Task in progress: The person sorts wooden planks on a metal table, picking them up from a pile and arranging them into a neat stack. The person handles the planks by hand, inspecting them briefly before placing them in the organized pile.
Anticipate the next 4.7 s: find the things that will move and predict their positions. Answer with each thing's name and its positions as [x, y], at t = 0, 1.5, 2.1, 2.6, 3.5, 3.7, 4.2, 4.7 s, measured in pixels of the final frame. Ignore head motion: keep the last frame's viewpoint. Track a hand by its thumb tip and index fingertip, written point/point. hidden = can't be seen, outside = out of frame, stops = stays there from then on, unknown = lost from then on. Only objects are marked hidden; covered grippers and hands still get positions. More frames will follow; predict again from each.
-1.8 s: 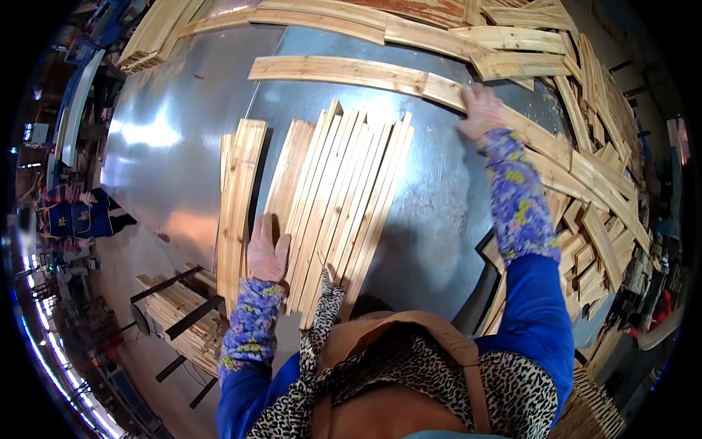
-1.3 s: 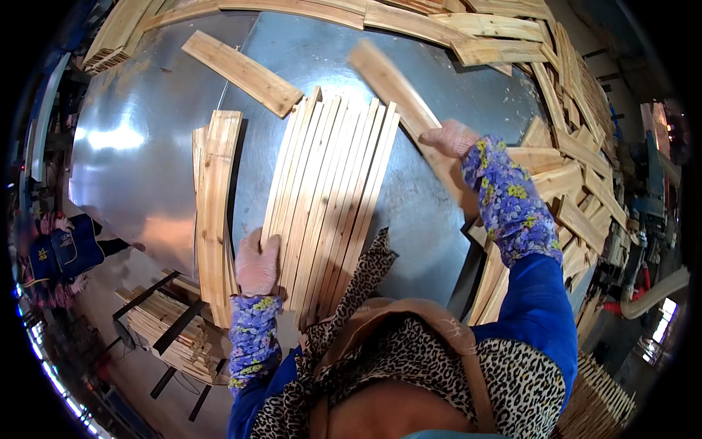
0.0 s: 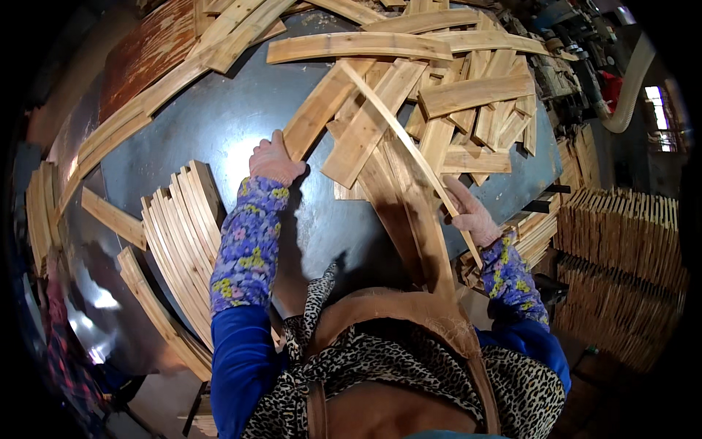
pale wooden plank: [411, 151] [214, 244] [198, 251] stops
knotty golden wooden plank: [324, 104] [240, 240] [162, 314] [161, 330] stops
reddish-brown wooden plank: hidden hidden [249, 221] [437, 238] [529, 252] [545, 257] hidden hidden
knotty wooden plank: [374, 123] [374, 123] [374, 123] [374, 123] [374, 123] [374, 123] [374, 123] [208, 134]
tan wooden plank: [422, 219] [422, 219] [422, 219] [422, 219] [422, 219] [422, 219] [422, 219] [401, 199]
left hand: [302, 167]/[278, 140] [270, 275]/[270, 257] [181, 346]/[166, 344] [374, 270]/[376, 210] [413, 267]/[411, 247] [413, 269]/[413, 248] [382, 245]/[370, 223] [253, 165]/[255, 177]
right hand: [452, 222]/[442, 181] [261, 233]/[258, 218] [261, 227]/[270, 220] [439, 244]/[408, 235] [528, 258]/[525, 260] [526, 227]/[520, 236] [519, 218]/[523, 212] [415, 241]/[419, 220]

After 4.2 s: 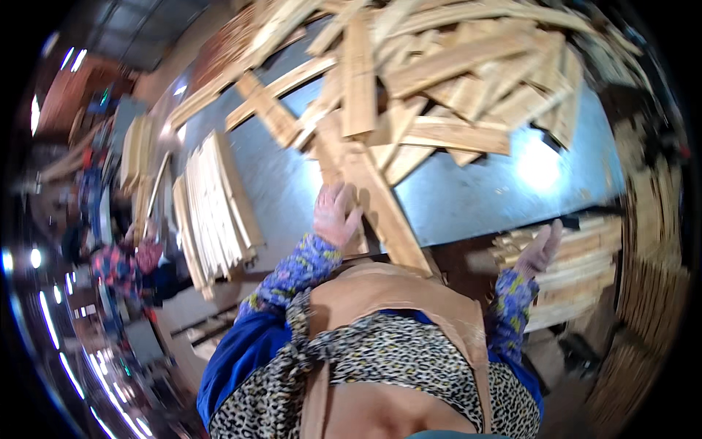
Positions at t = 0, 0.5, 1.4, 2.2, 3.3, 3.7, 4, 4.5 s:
knotty wooden plank: [267, 108] [249, 114] [229, 191] [235, 177] hidden hidden hidden hidden
long pale wooden plank: [282, 89] [282, 89] [282, 89] [231, 89] [216, 165] stops
tan wooden plank: [384, 209] [365, 162] [233, 189] [243, 173] hidden hidden hidden hidden
light wooden plank: [359, 75] [359, 75] [359, 75] [318, 107] [242, 171] stops
knotty wooden plank: hidden [306, 114] [306, 114] [306, 114] [311, 109] [327, 109] [293, 167] [250, 187]
pair of pale wooden planks: hidden hidden hidden hidden [323, 70] [342, 68] [313, 81] [277, 157]
left hand: [359, 211]/[347, 186] [281, 134]/[289, 146] [269, 248]/[259, 239] [238, 100]/[231, 85] [299, 162]/[293, 147] [317, 167]/[308, 136] [288, 257]/[280, 229] [278, 233]/[272, 231]
right hand: [547, 228]/[558, 223] [400, 219]/[415, 201] [258, 176]/[261, 167] [329, 133]/[325, 137] [323, 169]/[324, 158] [375, 75]/[355, 46] [357, 75]/[337, 59] [281, 153]/[300, 155]

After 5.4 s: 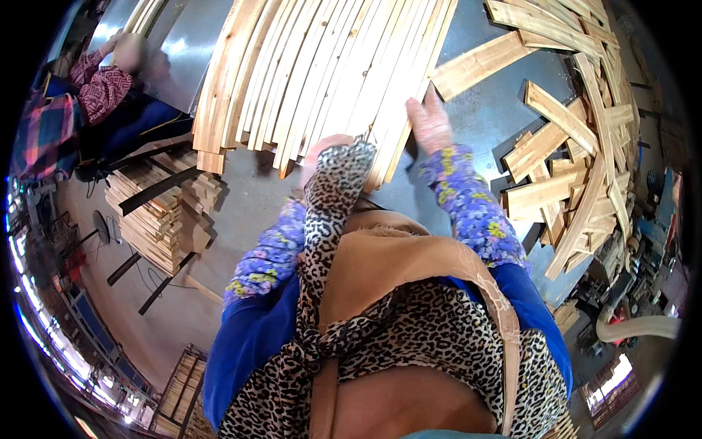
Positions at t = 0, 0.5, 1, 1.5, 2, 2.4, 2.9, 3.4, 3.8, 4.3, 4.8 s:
pair of pale wooden planks: [414, 90] [407, 88] [399, 87] [399, 87] hidden hidden hidden hidden hidden hidden hidden
knotty pale wooden plank: hidden [397, 62] [394, 24] [226, 42] [237, 25] [237, 25] [237, 25] [237, 25] [237, 25] hidden hidden
long pale wooden plank: hidden hidden hidden [540, 13] [557, 17] [549, 30] [530, 36] [435, 67] [413, 71] [426, 62] [426, 62]
streaked wooden plank: hidden hidden hidden hidden [525, 42] [534, 56] [537, 41] [462, 55] [421, 73] [427, 64] [427, 64]
tan wooden plank: [480, 64] [480, 64] [480, 64] [480, 64] [480, 64] [480, 64] [480, 64] [488, 73] [424, 76] [434, 67] [434, 67]
knotty pale wooden plank: hidden hidden hidden hidden hidden hidden [593, 145] [593, 145] [593, 145] [593, 145] [587, 102]
long pale wooden plank: hidden hidden hidden [583, 162] [583, 162] [583, 162] [583, 162] [583, 162] [583, 162] [584, 161] [546, 124]
left hand: [352, 155]/[343, 135] [384, 137]/[365, 104] [354, 113]/[344, 101] [195, 100]/[187, 91] [488, 29]/[493, 1] [474, 22]/[481, 3] [492, 56]/[483, 50] [405, 88]/[407, 109] [441, 148]/[439, 122] [460, 139]/[468, 110] [539, 113]/[531, 91]
right hand: [413, 99]/[428, 86] outside [467, 2]/[472, 0] [415, 74]/[428, 60] [541, 31]/[553, 51] [532, 50]/[527, 61] [512, 57]/[511, 61] [473, 54]/[499, 58] [411, 93]/[407, 90] [561, 177]/[578, 182] [551, 123]/[557, 124]

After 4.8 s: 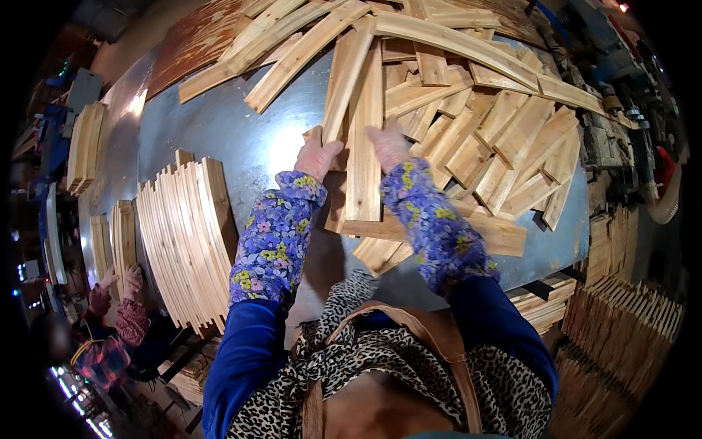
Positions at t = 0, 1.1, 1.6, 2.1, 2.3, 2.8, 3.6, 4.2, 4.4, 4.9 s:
knotty pale wooden plank: [347, 82] [245, 230] [229, 235] hidden hidden hidden hidden hidden hidden hidden
long pale wooden plank: [365, 137] [255, 222] [237, 239] hidden hidden hidden hidden hidden hidden hidden
reddish tan wooden plank: [339, 143] [279, 222] [221, 246] [211, 241] [211, 241] hidden hidden hidden hidden hidden
knotty light wooden plank: hidden hidden [271, 112] [184, 143] [184, 142] [183, 151] [198, 130] [251, 179] [248, 189] [249, 188]
knotty golden wooden plank: hidden hidden [343, 102] [271, 135] [280, 163] [252, 184] [255, 197] [227, 186] stops
long knotty wooden plank: hidden hidden hidden [301, 139] [301, 139] [301, 139] [301, 139] [301, 139] [307, 125] [273, 199]
left hand: [337, 145]/[324, 130] [271, 266]/[256, 254] [279, 272]/[256, 251] [242, 154]/[220, 137] [239, 169]/[218, 141] [255, 174]/[235, 158] [181, 131]/[179, 123] [258, 200]/[243, 188] [253, 215]/[233, 187] [299, 201]/[304, 190]
right hand: [372, 128]/[386, 117] [287, 208]/[310, 194] [322, 128]/[333, 95] [344, 152]/[334, 121] [329, 202]/[337, 169] [294, 270]/[292, 270] [271, 288]/[279, 264] [330, 150]/[348, 154] [325, 108]/[346, 116] [300, 213]/[301, 199]

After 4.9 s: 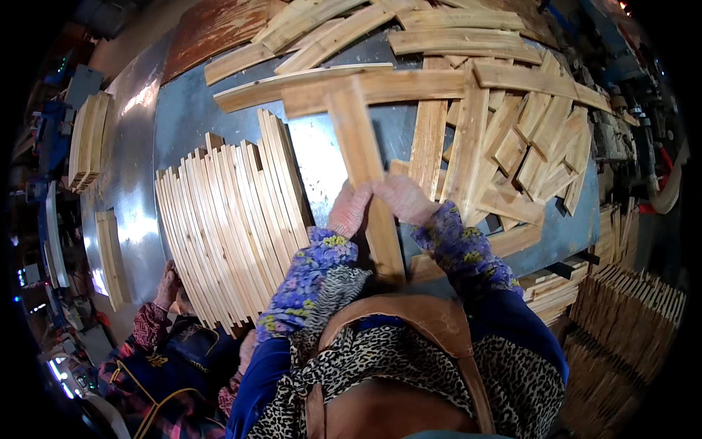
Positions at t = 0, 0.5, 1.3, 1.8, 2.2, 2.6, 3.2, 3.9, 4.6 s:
long knotty wooden plank: [367, 176] [304, 162] [293, 213] [296, 218] [319, 193] [324, 197] hidden hidden hidden
pale wooden plank: hidden hidden [269, 212] [277, 221] [310, 211] [324, 192] hidden hidden hidden
reddish tan wooden plank: [384, 89] [359, 100] [381, 128] [348, 120] [312, 105] [337, 177] [286, 237] [257, 219] hidden
red-streaked wooden plank: hidden hidden hidden [324, 82] [314, 92] [335, 163] [255, 264] [217, 265] [190, 261]
left hand: [368, 183]/[364, 173] [327, 198]/[305, 168] [317, 231]/[287, 230] [324, 248]/[280, 245] [349, 230]/[309, 223] [353, 191]/[320, 186] [262, 274]/[250, 263] [231, 283]/[223, 271] [237, 263]/[230, 254]
right hand: [370, 195]/[366, 181] [391, 104]/[373, 83] [337, 206]/[318, 196] [367, 109]/[367, 98] [347, 100]/[353, 76] [357, 173]/[359, 166] [297, 224]/[294, 218] [272, 237]/[271, 197] [181, 250]/[200, 226]

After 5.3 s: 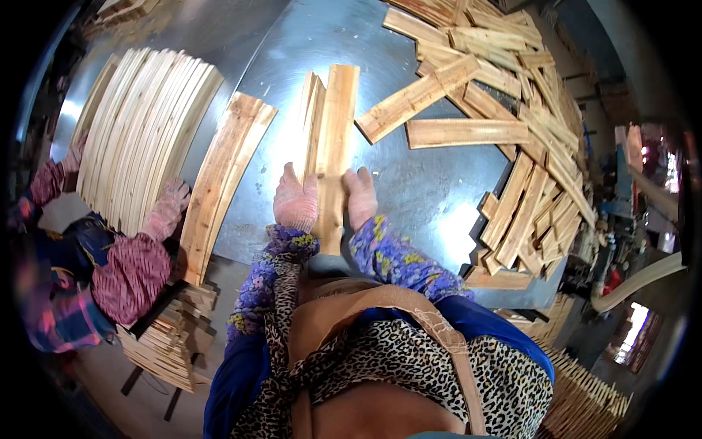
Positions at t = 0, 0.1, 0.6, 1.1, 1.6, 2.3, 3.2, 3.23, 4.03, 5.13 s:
knotty golden wooden plank: [418, 97] [418, 97] [396, 108] [302, 175] [352, 168] [383, 163] [330, 148] [330, 147] [318, 136] [322, 174]
brown-streaked wooden plank: [468, 133] [468, 133] [468, 133] [468, 133] [468, 133] [468, 133] [468, 133] [451, 153] [336, 148] [330, 181]
yellow wooden plank: [335, 154] [309, 127] [298, 130] [287, 177] [294, 181] [318, 180] [319, 144] [319, 144] [304, 130] hidden
long pale wooden plank: hidden hidden hidden hidden hidden hidden [394, 31] [394, 31] [394, 31] [290, 161]
long tan wooden plank: hidden hidden hidden hidden hidden hidden hidden hidden [441, 149] [419, 103]
left hand: [314, 177]/[288, 165] [309, 193]/[277, 170] [295, 209]/[266, 175] [276, 172]/[274, 158] [277, 143]/[270, 137] [308, 190]/[331, 190] [318, 217]/[303, 188] [317, 216]/[303, 188] [321, 205]/[285, 170] [284, 190]/[310, 178]
right hand: [346, 173]/[348, 172] [314, 174]/[303, 188] [375, 104]/[418, 84] [284, 193]/[304, 163] [352, 180]/[356, 167] [379, 185]/[394, 172] [409, 125]/[426, 104] [414, 113]/[433, 91] [333, 236]/[329, 220] [443, 162]/[463, 137]

